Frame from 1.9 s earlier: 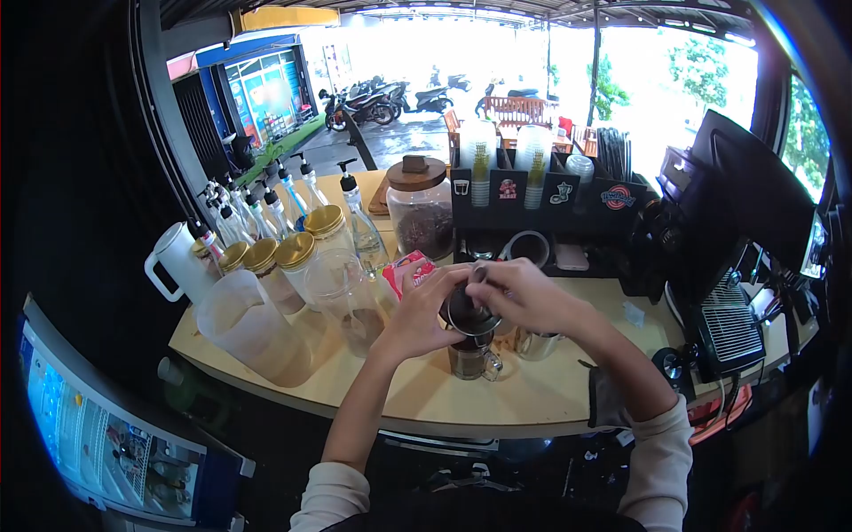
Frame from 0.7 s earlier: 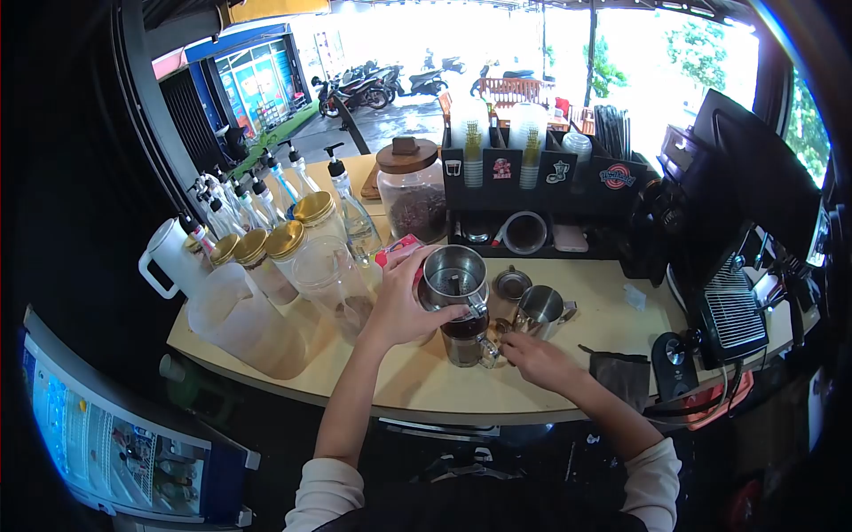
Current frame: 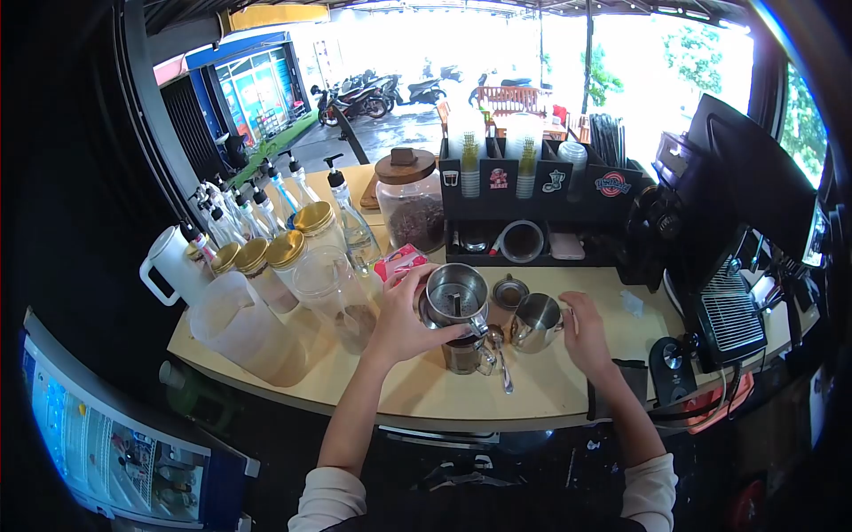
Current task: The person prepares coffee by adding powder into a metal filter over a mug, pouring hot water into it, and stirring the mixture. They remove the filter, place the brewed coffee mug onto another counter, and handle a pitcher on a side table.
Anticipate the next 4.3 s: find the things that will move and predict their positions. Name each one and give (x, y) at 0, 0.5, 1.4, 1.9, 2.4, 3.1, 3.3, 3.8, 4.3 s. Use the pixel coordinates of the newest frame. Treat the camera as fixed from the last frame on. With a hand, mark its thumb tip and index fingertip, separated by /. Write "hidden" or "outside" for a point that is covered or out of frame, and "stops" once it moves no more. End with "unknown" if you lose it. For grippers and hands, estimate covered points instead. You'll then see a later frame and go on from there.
small steel pitcher: (535, 322) (543, 316) (512, 252) (500, 246) (489, 248) (476, 254) (469, 258) (474, 278) (493, 265)
left hand: (464, 329)/(437, 267) (467, 332)/(442, 270) (475, 328)/(458, 267) (478, 330)/(459, 269) (473, 333)/(449, 268) (480, 330)/(446, 274) (481, 329)/(444, 273) (462, 321)/(434, 262) (462, 326)/(437, 265)
right hand: (567, 309)/(564, 295) (569, 304)/(569, 312) (521, 239)/(540, 233) (505, 243)/(521, 228) (493, 243)/(515, 232) (482, 251)/(504, 234) (474, 255)/(496, 237) (492, 275)/(505, 255) (500, 260)/(513, 242)

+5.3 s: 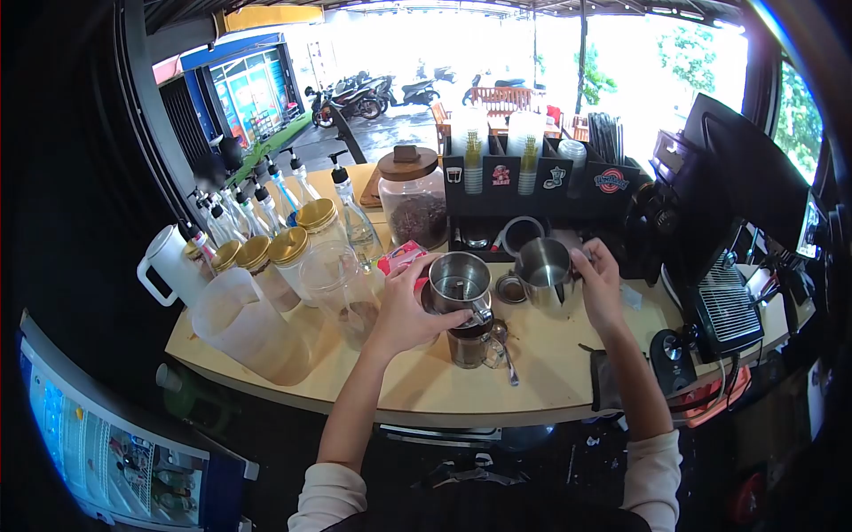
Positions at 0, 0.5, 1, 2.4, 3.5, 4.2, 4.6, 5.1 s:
metal coffee drip filter: (458, 285) (458, 286) (467, 298) stops
small steel pitcher: (546, 271) (553, 319) (548, 322) (530, 327) stops
clear jar of coffee powder: (341, 297) (341, 297) (341, 297) (358, 299) (369, 305) (366, 305) (344, 297) (346, 298)
white plastic spoon: hidden hidden hidden (325, 315) hidden (359, 296) (427, 282) (511, 291)
left hand: (467, 314)/(441, 259) (463, 320)/(442, 256) (473, 331)/(455, 268) (370, 339)/(325, 301) (374, 342)/(333, 300) stops
right hand: (570, 250)/(579, 261) (580, 312)/(581, 323) (578, 320)/(573, 329) (329, 305)/(324, 300) (371, 323)/(364, 317) (376, 304)/(377, 289) (453, 291)/(448, 276) (532, 308)/(532, 292)

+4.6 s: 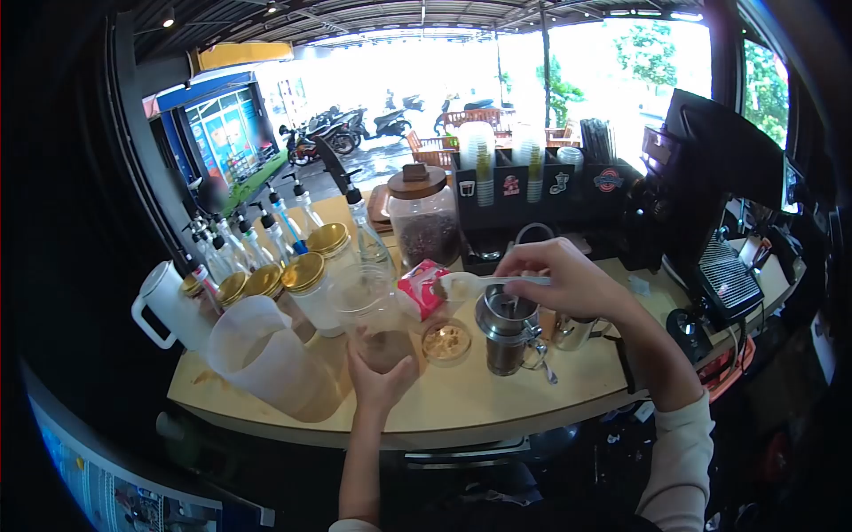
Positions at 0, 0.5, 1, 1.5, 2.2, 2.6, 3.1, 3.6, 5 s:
white plastic spoon: (482, 283) (555, 289) (550, 282) (557, 288) (530, 300) (524, 299) (466, 272) (384, 312) (395, 337)
right hand: (511, 288)/(501, 275) (577, 296)/(573, 282) (569, 291)/(564, 278) (578, 301)/(573, 286) (556, 320)/(544, 298) (555, 325)/(541, 301) (502, 283)/(491, 269) (397, 295)/(376, 290) (602, 316)/(600, 327)

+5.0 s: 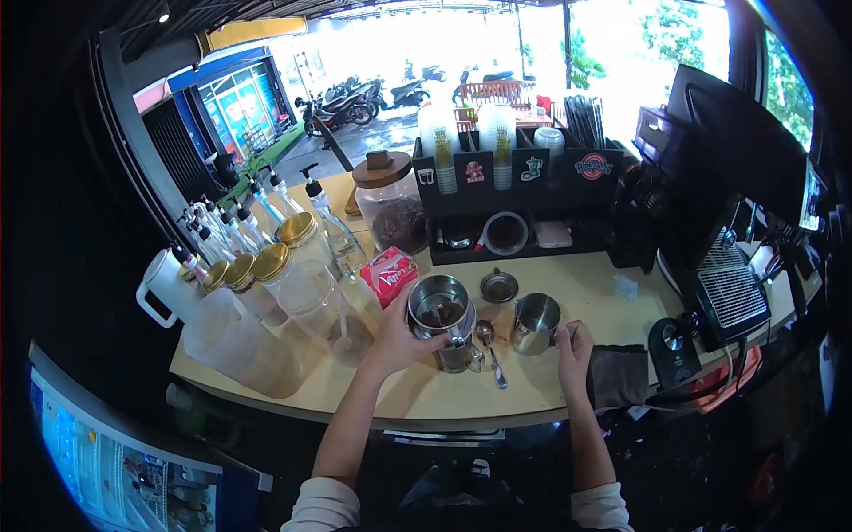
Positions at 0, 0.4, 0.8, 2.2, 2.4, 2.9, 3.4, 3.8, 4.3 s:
small steel pitcher: (534, 323) (535, 310) (492, 288) (408, 272) (399, 273) (402, 275) (414, 275) (442, 277) (272, 339)
left hand: (448, 339)/(428, 279) (451, 338)/(427, 281) (453, 339)/(432, 286) (452, 341)/(431, 282) (452, 342)/(431, 283) (453, 342)/(431, 283) (453, 341)/(433, 284) (438, 340)/(401, 275) (236, 380)/(220, 361)
right hand: (562, 323)/(560, 335) (568, 299)/(574, 307) (533, 264)/(552, 269) (440, 256)/(460, 240) (432, 260)/(452, 243) (436, 264)/(449, 245) (447, 264)/(456, 248) (479, 239)/(502, 234) (347, 272)/(359, 282)

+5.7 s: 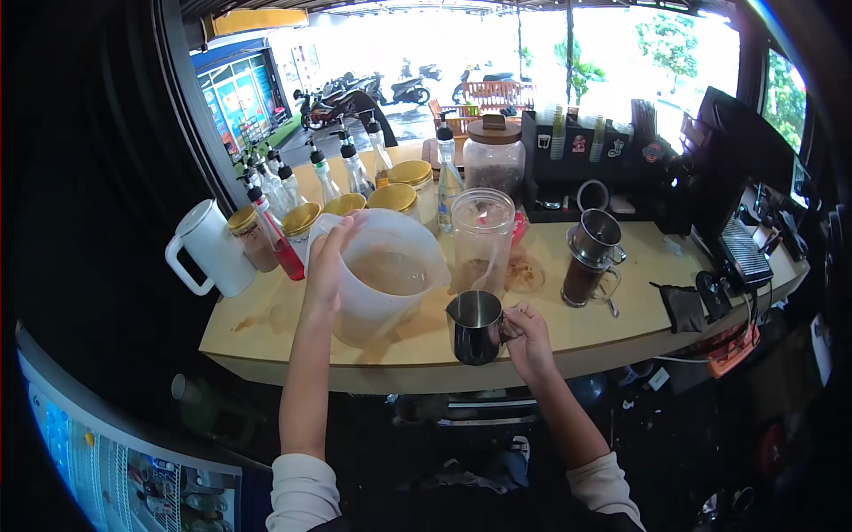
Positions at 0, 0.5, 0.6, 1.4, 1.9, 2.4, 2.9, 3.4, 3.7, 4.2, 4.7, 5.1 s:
small steel pitcher: (475, 327) (490, 324) (493, 323) (499, 325) (503, 326) (503, 326) (503, 326) (503, 326) (503, 326) (503, 327) (504, 326) (496, 323)
large translucent plastic jug: (382, 275) (403, 276) (408, 277) (413, 279) (416, 281) (415, 281) (415, 282) (417, 282) (416, 281) (416, 281) (410, 280) (405, 278)
left hand: (343, 217)/(359, 213) (392, 223)/(404, 216) (401, 226)/(410, 218) (413, 231)/(418, 222) (419, 233)/(422, 224) stops
right hand: (508, 308)/(517, 319) (519, 310)/(529, 320) (520, 310)/(530, 320) (527, 316)/(533, 321) (530, 318)/(537, 323) (531, 316)/(538, 323) (530, 316)/(539, 322) (530, 317)/(538, 323) (531, 318)/(538, 324) (530, 318)/(537, 323) (530, 318)/(537, 323) (521, 311)/(531, 317)

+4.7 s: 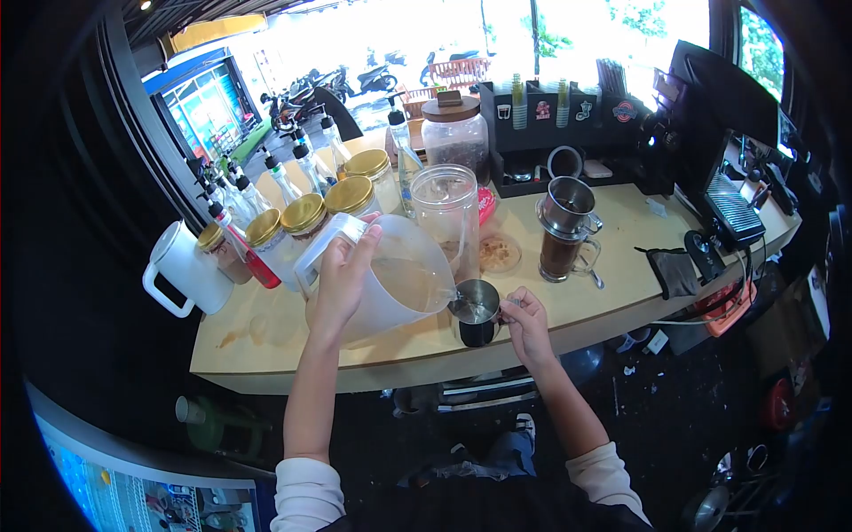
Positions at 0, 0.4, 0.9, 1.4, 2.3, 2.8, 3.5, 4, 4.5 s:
small steel pitcher: (477, 313) (469, 311) (409, 291) (384, 293) (618, 237) (634, 181) (612, 163) stops
large translucent plastic jug: (372, 276) (367, 275) (309, 281) stops
right hand: (504, 301)/(513, 305) (493, 294)/(505, 299) (440, 267)/(450, 274) (413, 267)/(428, 272) (649, 217)/(656, 218) (652, 161)/(661, 163) (619, 146)/(632, 144) stops

